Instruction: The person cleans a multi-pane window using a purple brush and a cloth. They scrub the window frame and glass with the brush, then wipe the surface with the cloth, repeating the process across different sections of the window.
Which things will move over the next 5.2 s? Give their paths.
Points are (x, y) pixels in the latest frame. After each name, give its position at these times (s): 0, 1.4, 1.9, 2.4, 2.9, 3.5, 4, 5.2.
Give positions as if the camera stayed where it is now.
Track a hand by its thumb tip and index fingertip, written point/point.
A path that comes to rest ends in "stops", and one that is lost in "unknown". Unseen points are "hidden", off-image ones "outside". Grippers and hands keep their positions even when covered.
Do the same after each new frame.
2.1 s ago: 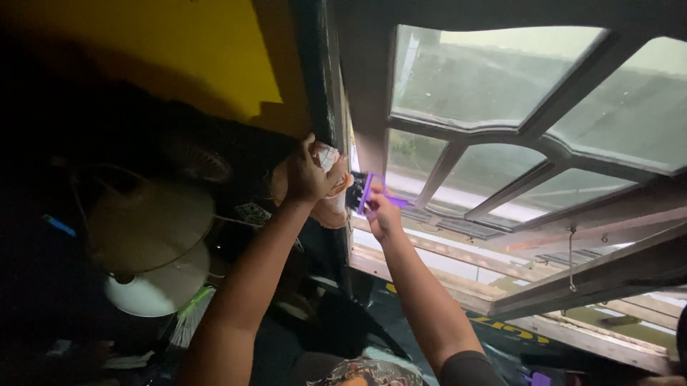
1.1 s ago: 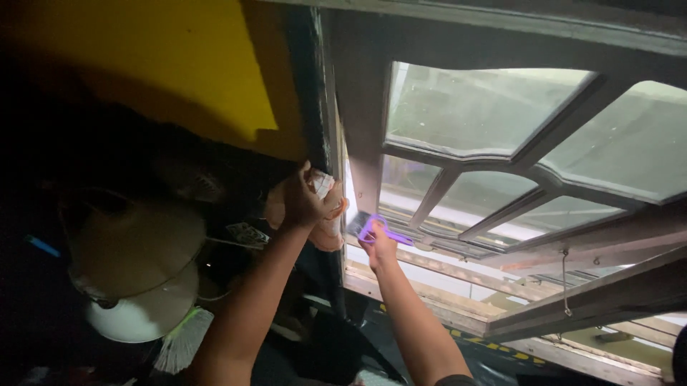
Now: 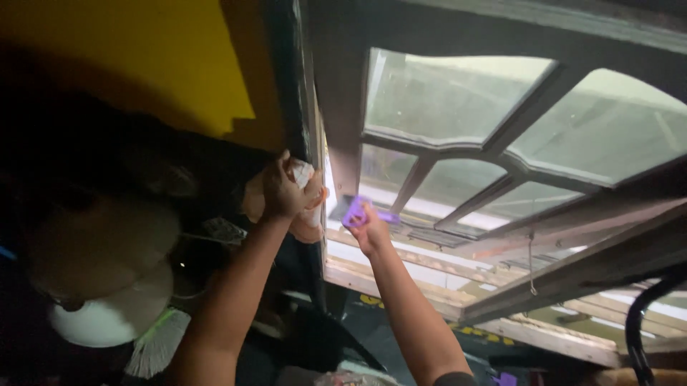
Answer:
purple hand brush: (355, 212) (400, 255) (445, 274) (451, 285) (350, 197) (343, 195) (332, 184) (355, 220)
white and orange cloth: (302, 199) (308, 208) (353, 269) (349, 281) (319, 302) (328, 293) (346, 275) (331, 296)
left hand: (319, 174)/(286, 151) (324, 175)/(293, 156) (317, 235)/(318, 244) (344, 243)/(333, 233) (318, 255)/(308, 251) (328, 254)/(324, 252) (347, 239)/(338, 233) (337, 257)/(331, 250)
right hand: (368, 204)/(363, 204) (412, 249)/(408, 251) (462, 266)/(452, 272) (465, 278)/(452, 277) (347, 200)/(342, 189) (346, 202)/(341, 192) (335, 191)/(329, 180) (358, 219)/(358, 213)

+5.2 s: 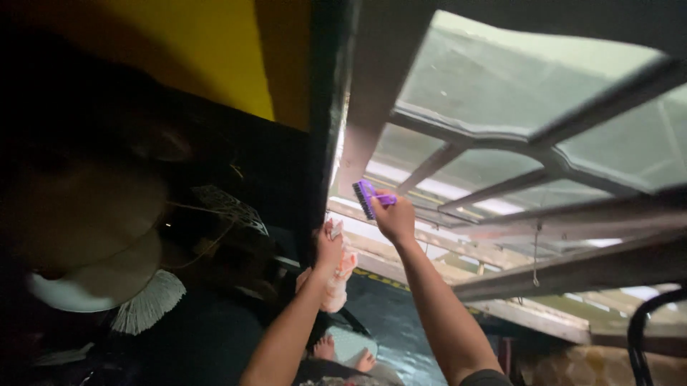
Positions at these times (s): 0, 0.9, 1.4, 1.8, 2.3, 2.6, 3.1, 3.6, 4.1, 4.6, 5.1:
purple hand brush: (369, 199) (416, 273) (383, 219) (367, 205) (367, 219) (365, 216) (529, 229) (536, 227) (544, 230) (527, 228) (538, 224)
white and orange cloth: (335, 272) (339, 260) (358, 285) (352, 283) (362, 285) (365, 279) (379, 273) (476, 215) (487, 223) (500, 238) (496, 239)
left hand: (343, 233)/(336, 226) (348, 240)/(352, 231) (347, 248)/(343, 240) (351, 255)/(349, 249) (361, 255)/(361, 246) (366, 257)/(362, 235) (390, 244)/(374, 228) (472, 226)/(527, 207) (526, 199)/(582, 187) (544, 202)/(604, 193) (548, 201)/(603, 192)
right hand: (372, 198)/(372, 192) (424, 273)/(426, 266) (391, 219)/(392, 213) (375, 199)/(381, 192) (372, 214)/(377, 205) (370, 211)/(373, 203) (526, 232)/(528, 227) (532, 230)/(534, 227) (542, 237)/(553, 222) (524, 231)/(520, 227) (538, 227)/(534, 224)

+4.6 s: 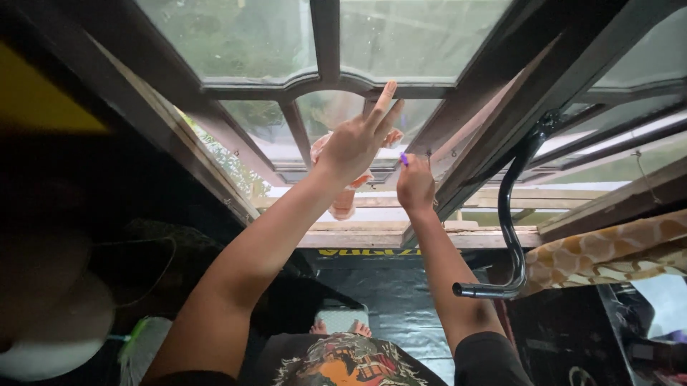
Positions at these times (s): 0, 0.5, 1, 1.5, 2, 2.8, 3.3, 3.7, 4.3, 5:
purple hand brush: (406, 160) (414, 153) (410, 155) (409, 158) (399, 160) (417, 152) (430, 152) (416, 157) (417, 172) (434, 154)
left hand: (375, 130)/(405, 104) (379, 128)/(404, 103) (383, 133)/(399, 107) (376, 136)/(400, 105) (368, 142)/(403, 108) (369, 143)/(403, 113) (369, 146)/(400, 117) (369, 147)/(400, 119) stops
right hand: (404, 163)/(401, 161) (414, 155)/(411, 155) (410, 159)/(402, 160) (413, 159)/(409, 163) (403, 164)/(398, 166) (421, 167)/(410, 164) (430, 158)/(422, 153) (418, 164)/(410, 165) (417, 176)/(416, 176) (431, 161)/(426, 157)

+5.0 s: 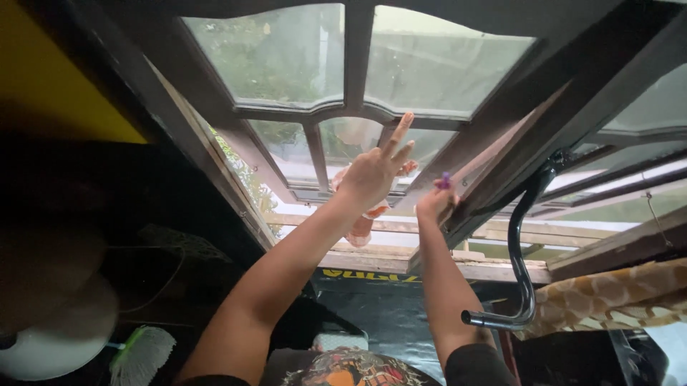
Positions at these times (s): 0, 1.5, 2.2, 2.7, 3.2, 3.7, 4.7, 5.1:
purple hand brush: (444, 181) (346, 252) (347, 227) (348, 202) (345, 195) (348, 202) (355, 189) (348, 190)
white and orange cloth: (364, 204) (334, 293) (312, 276) (264, 134) (279, 136) (283, 144) (289, 150) (283, 151)
left hand: (382, 168)/(412, 147) (332, 238)/(345, 251) (314, 221)/(310, 231) (296, 119)/(291, 107) (295, 114)/(293, 105) (295, 113)/(293, 105) (288, 111)/(288, 106) (282, 113)/(288, 108)
right hand: (442, 188)/(437, 184) (340, 268)/(336, 263) (352, 255)/(343, 262) (344, 215)/(345, 217) (339, 207)/(341, 209) (343, 213)/(344, 214) (354, 202)/(349, 199) (344, 199)/(340, 197)

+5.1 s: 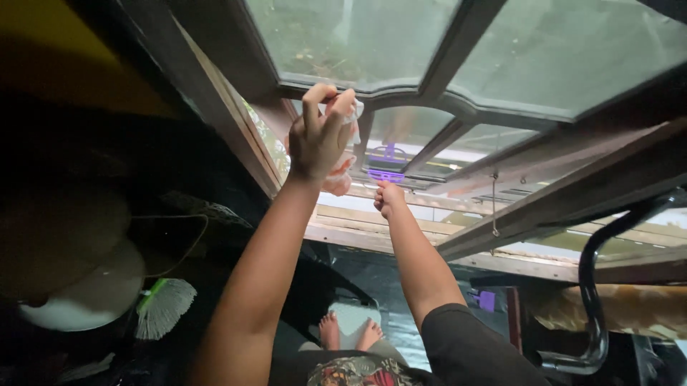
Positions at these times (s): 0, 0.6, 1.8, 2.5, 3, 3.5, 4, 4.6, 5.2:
purple hand brush: (385, 174) (388, 176) (403, 155) (383, 178) (386, 172) (400, 172) (398, 174) (410, 145) (398, 177)
white and orange cloth: (338, 148) (329, 155) (305, 179) (308, 180) (307, 174) (309, 178) stops
left hand: (339, 101)/(350, 96) (340, 106)/(352, 91) (302, 118)/(311, 89) (302, 123)/(313, 88) (300, 121)/(312, 88) (303, 123)/(312, 88) (303, 120)/(309, 92) (303, 119)/(312, 91) (307, 114)/(310, 93)
right hand: (381, 183)/(376, 180) (386, 189)/(380, 189) (392, 182)/(383, 177) (376, 193)/(373, 189) (383, 185)/(377, 183) (404, 194)/(392, 195) (399, 201)/(385, 205) (402, 176)/(388, 180) (399, 201)/(388, 204)

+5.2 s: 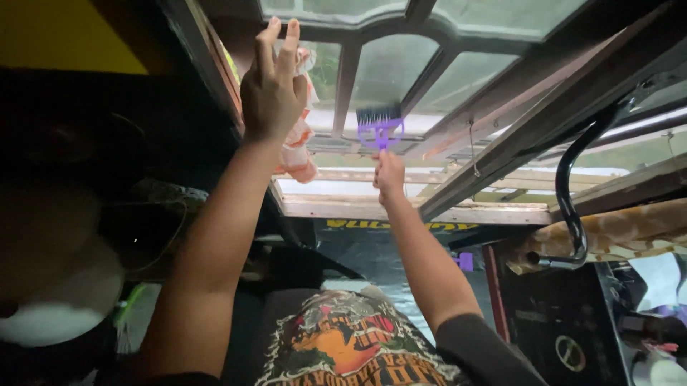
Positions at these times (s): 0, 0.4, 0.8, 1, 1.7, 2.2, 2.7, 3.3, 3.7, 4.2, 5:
purple hand brush: (380, 129) (385, 110) (367, 141) (366, 134) (374, 134) (371, 128) (373, 122) (378, 138) (383, 106) (358, 144) (356, 147)
left hand: (291, 51)/(295, 23) (290, 52)/(296, 24) (294, 50)/(298, 18) (288, 58)/(298, 21) (285, 60)/(296, 19) (293, 54)/(298, 22) (289, 62)/(299, 23) stops
right hand: (383, 153)/(373, 157) (383, 134)/(372, 146) (366, 159)/(359, 159) (360, 148)/(356, 151) (374, 154)/(364, 163) (371, 146)/(364, 156) (368, 146)/(363, 156) (376, 157)/(373, 168) (377, 128)/(367, 140) (356, 163)/(351, 171) (346, 164)/(345, 167)

